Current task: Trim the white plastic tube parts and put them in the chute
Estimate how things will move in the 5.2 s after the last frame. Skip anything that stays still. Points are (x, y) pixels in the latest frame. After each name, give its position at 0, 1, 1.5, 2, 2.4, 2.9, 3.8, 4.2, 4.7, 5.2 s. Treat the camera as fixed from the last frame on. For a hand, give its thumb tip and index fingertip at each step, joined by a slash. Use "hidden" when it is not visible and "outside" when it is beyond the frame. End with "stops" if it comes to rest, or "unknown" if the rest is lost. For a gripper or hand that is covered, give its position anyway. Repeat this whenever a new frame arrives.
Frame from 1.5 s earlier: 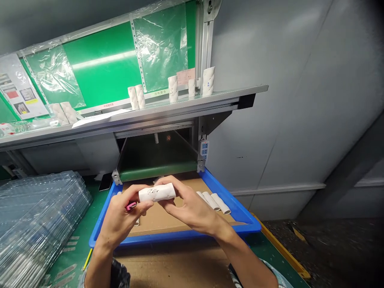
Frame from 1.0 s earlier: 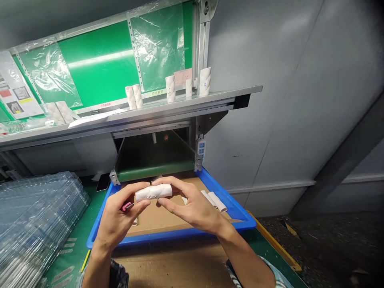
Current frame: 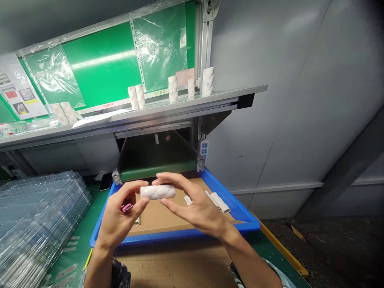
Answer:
pink craft knife: (126, 208) (142, 202) (146, 202) (146, 203) (145, 200) (146, 202) (149, 207) (141, 207) (143, 202) (145, 195)
white plastic tube: (158, 192) (157, 195) (157, 197) (154, 195) (155, 196) (157, 199) (158, 199) (154, 196) (153, 199) (162, 195)
left hand: (148, 196)/(147, 186) (159, 201)/(146, 207) (160, 202)/(146, 210) (156, 201)/(153, 201) (156, 200)/(149, 203) (158, 203)/(145, 212) (157, 205)/(152, 210) (154, 204)/(151, 190) (157, 205)/(145, 210) (143, 200)/(150, 182)
right hand: (159, 200)/(155, 177) (157, 200)/(151, 188) (157, 200)/(152, 190) (158, 203)/(149, 189) (158, 202)/(152, 188) (159, 201)/(153, 190) (161, 199)/(159, 192) (159, 206)/(155, 189) (159, 205)/(153, 192) (162, 199)/(157, 187)

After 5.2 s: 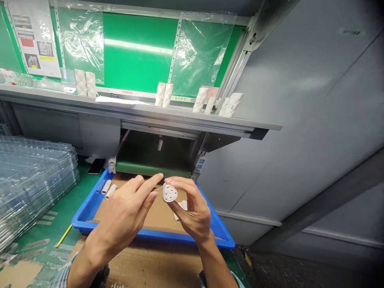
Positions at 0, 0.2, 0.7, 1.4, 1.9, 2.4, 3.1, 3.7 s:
pink craft knife: (156, 188) (144, 191) hidden hidden (108, 205) (103, 219) (100, 215) (99, 211)
left hand: (155, 192)/(162, 178) (159, 197)/(169, 178) (158, 197)/(171, 182) (154, 194)/(165, 181) (157, 195)/(165, 181) (157, 198)/(162, 184) (157, 197)/(163, 183) (152, 192)/(158, 179)
right hand: (166, 196)/(168, 184) (167, 196)/(171, 184) (166, 195)/(169, 183) (166, 194)/(169, 183) (167, 191)/(170, 183) (170, 189)/(167, 186) (170, 190)/(171, 185) (166, 193)/(168, 185)

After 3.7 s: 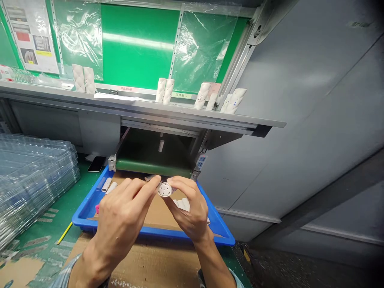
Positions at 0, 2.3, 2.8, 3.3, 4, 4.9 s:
pink craft knife: (98, 210) hidden (134, 188) (131, 189) (133, 193) (138, 194)
white plastic tube: (161, 146) (161, 146) (161, 146) (159, 158) (155, 188) (151, 187)

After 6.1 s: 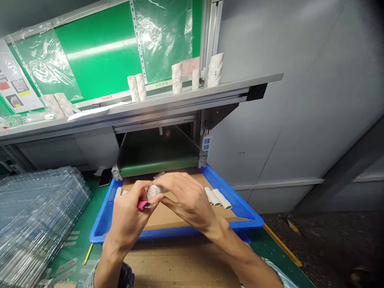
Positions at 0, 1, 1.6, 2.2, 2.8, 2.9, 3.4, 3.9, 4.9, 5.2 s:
pink craft knife: (143, 206) (146, 199) (151, 200) (149, 198) (149, 197) (150, 197) (150, 199) (135, 197) (102, 216) (141, 201)
white plastic tube: (155, 192) (147, 199) (146, 199) (137, 199) (129, 202) (128, 204) (126, 204) (140, 194) (136, 197) (136, 201)
left hand: (155, 192)/(151, 186) (162, 202)/(146, 204) (161, 201)/(148, 208) (160, 200)/(148, 207) (159, 200)/(147, 207) (159, 200)/(147, 209) (159, 201)/(156, 186) (150, 196)/(153, 175) (147, 195)/(156, 181) (156, 196)/(157, 184)
right hand: (155, 196)/(154, 184) (167, 204)/(151, 192) (168, 202)/(151, 191) (163, 200)/(155, 186) (162, 195)/(157, 186) (162, 195)/(158, 186) (161, 199)/(156, 186) (166, 190)/(162, 181) (166, 191)/(158, 183) (162, 195)/(158, 187)

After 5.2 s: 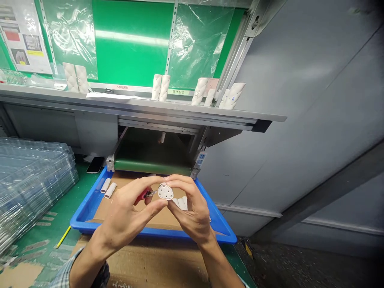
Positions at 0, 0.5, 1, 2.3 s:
pink craft knife: (145, 194) (145, 204) (146, 192) (104, 203)
white plastic tube: (165, 192) (159, 192) (171, 179) (160, 189)
left hand: (161, 193)/(163, 182) (161, 196)/(162, 183) (156, 190)/(150, 186) (164, 194)/(143, 204)
right hand: (164, 193)/(165, 184) (161, 196)/(164, 177) (167, 183)/(171, 165) (159, 193)/(156, 178)

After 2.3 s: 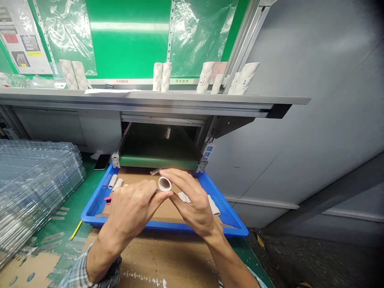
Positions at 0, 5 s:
pink craft knife: (109, 200) outside
white plastic tube: (168, 133) (151, 179)
left hand: (169, 190)/(149, 200) (119, 243)/(119, 209)
right hand: (164, 189)/(160, 174) (150, 186)/(145, 173)

